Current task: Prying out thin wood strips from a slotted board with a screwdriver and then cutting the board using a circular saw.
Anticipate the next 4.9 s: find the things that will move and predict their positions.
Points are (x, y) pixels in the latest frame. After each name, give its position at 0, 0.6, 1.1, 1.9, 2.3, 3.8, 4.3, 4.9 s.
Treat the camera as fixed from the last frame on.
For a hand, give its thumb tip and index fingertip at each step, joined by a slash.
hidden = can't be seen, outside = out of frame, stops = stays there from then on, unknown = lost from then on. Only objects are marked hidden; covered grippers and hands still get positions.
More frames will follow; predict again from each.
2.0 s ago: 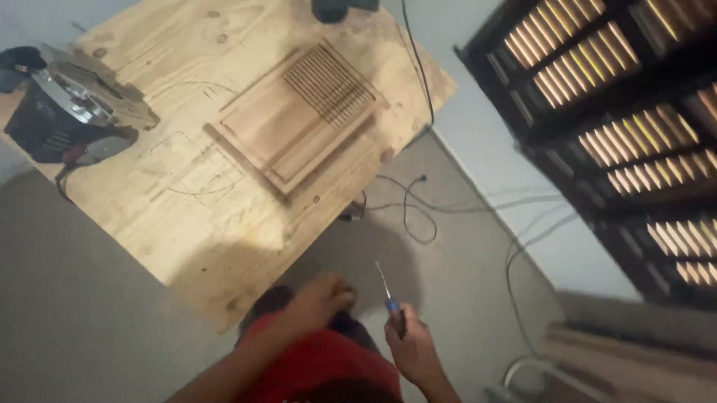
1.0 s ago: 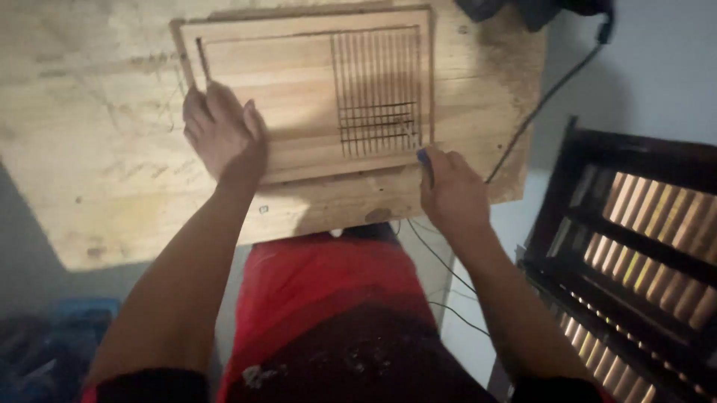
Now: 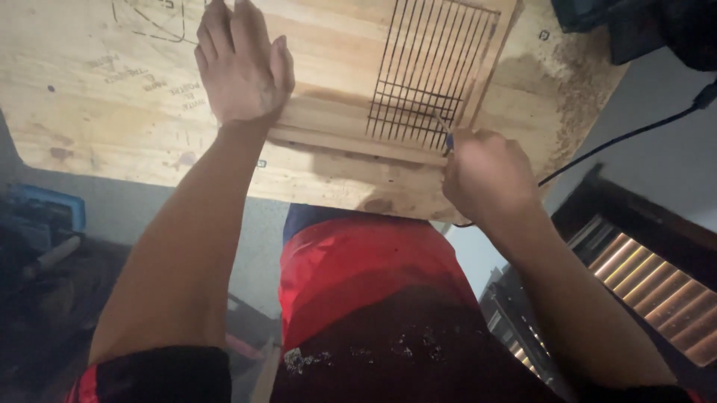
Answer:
blue-handled screwdriver: (450, 141) (463, 146) (474, 160) (463, 158) (459, 141) (468, 170) (468, 172) (461, 162)
left hand: (277, 38)/(244, 1) (278, 42)/outside (279, 37)/(241, 5) (278, 38)/(235, 7) (278, 37)/(235, 4) (430, 110)/(430, 109) (386, 120)/(385, 112) (385, 90)/(380, 93)
right hand: (459, 162)/(464, 152) (466, 159)/(469, 160) (475, 184)/(480, 155) (465, 183)/(471, 152) (474, 172)/(462, 169) (469, 184)/(471, 167) (469, 186)/(471, 168) (449, 197)/(457, 151)

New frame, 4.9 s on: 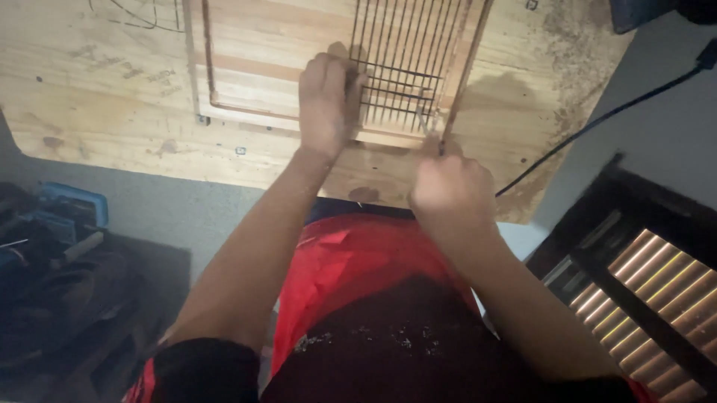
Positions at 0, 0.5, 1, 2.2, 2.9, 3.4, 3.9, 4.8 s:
blue-handled screwdriver: (440, 146) (439, 144) (432, 148) (489, 171) (497, 171) (498, 177) (506, 183) (96, 174)
left hand: (359, 73)/(352, 75) (357, 78)/(352, 79) (360, 80)/(356, 82) (416, 102)/(415, 98) (403, 96)/(406, 93) (395, 94)/(395, 91) (398, 92)/(397, 95) (111, 182)/(103, 181)
right hand: (428, 183)/(437, 134) (456, 166)/(444, 164) (436, 175)/(439, 161) (489, 197)/(496, 165) (498, 195)/(508, 164) (497, 203)/(508, 170) (496, 211)/(525, 180) (380, 235)/(373, 220)

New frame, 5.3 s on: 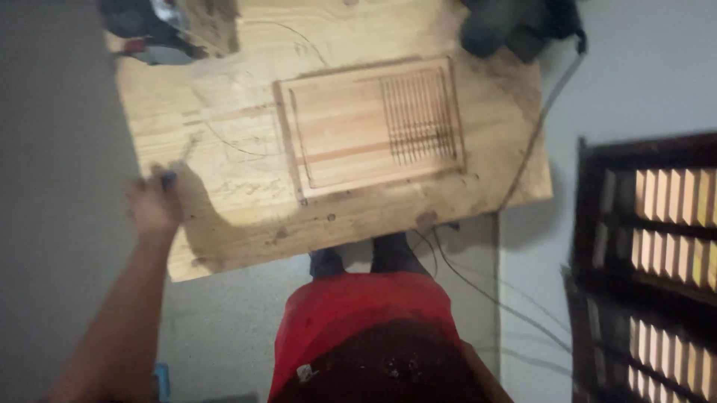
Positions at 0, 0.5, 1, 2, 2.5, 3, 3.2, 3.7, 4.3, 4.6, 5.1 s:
blue-handled screwdriver: (170, 176) (202, 97) (196, 102) stops
circular saw with silver blade guard: (521, 22) (521, 22) (521, 22) (531, 11) (536, 11) (564, 204) (545, 273) (536, 357) (547, 325) (553, 323) (555, 318)
left hand: (171, 187)/(161, 180) (194, 112)/(188, 91) (190, 138)/(182, 136) unknown

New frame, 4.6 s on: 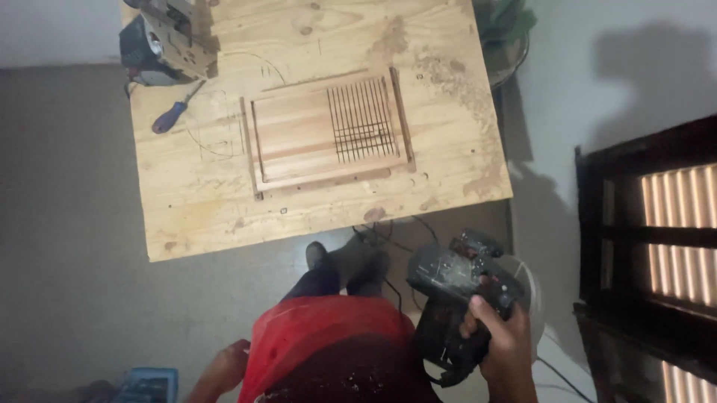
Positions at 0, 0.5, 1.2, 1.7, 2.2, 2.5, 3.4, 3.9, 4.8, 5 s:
circular saw with silver blade guard: (470, 302) (469, 294) (482, 289) (487, 295) (494, 303) (481, 303) (314, 228) (302, 187) (303, 161) (305, 170)
left hand: (247, 359)/(251, 354) (263, 322)/(261, 325) (257, 349)/(258, 345) (264, 341)/(261, 339) (269, 345)/(263, 340) (261, 337)/(256, 333) (347, 235)/(322, 197) (315, 138)/(290, 150) (316, 111)/(316, 139) (294, 129)/(310, 123)
right hand: (476, 298)/(476, 285) (462, 302)/(462, 283) (497, 278)/(496, 281) (505, 282)/(503, 287) (511, 293)/(510, 295) (477, 280)/(479, 282) (250, 252)/(264, 244) (241, 200)/(263, 186) (259, 152)/(263, 154) (258, 145)/(290, 143)

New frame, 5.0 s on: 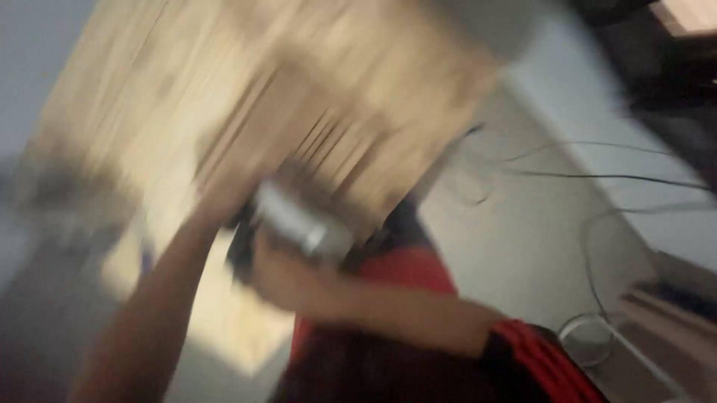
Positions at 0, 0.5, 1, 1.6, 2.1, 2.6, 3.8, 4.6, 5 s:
circular saw with silver blade guard: (294, 222) (278, 222) (279, 222) (279, 220) (280, 218) (279, 218) (264, 202) (233, 177) (219, 170)
left hand: (246, 188)/(253, 168) (266, 155)/(252, 204) (254, 160)/(238, 201) (251, 157)/(267, 186) (253, 159)/(237, 200) (255, 158)/(242, 201) (242, 150)/(206, 186) (209, 125)/(183, 165) (192, 114)/(206, 146)
right hand: (238, 269)/(260, 227) (217, 282)/(230, 241) (208, 289)/(225, 256) (214, 291)/(230, 261) (216, 291)/(217, 234) (245, 280)/(218, 240) (241, 270)/(199, 238) (210, 251)/(163, 213) (193, 238)/(144, 204)

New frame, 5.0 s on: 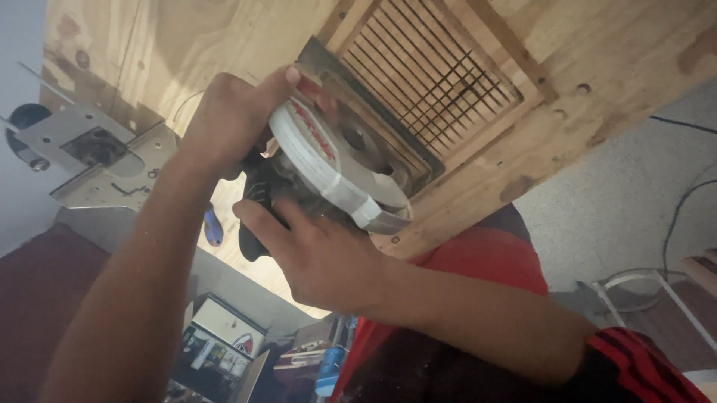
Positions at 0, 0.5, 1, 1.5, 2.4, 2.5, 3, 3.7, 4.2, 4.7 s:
circular saw with silver blade guard: (329, 160) (316, 148) (308, 138) (305, 138) (372, 222) (378, 227) (392, 228) (394, 226) (391, 222) (380, 208)
left hand: (292, 70)/(308, 117) (282, 52)/(291, 106) (273, 43)/(245, 112) (266, 39)/(287, 82) (343, 139)/(317, 198) (356, 143)/(374, 187) (368, 149)/(381, 188) (370, 151)/(382, 188) (359, 146)/(340, 202) (345, 135)/(313, 187)
right hand: (299, 251)/(241, 211) (282, 242)/(224, 196) (271, 237)/(215, 188) (268, 233)/(210, 184) (310, 302)/(283, 255) (324, 307)/(292, 260) (346, 304)/(308, 264) (356, 306)/(313, 268) (355, 301)/(315, 269) (343, 296)/(300, 260)

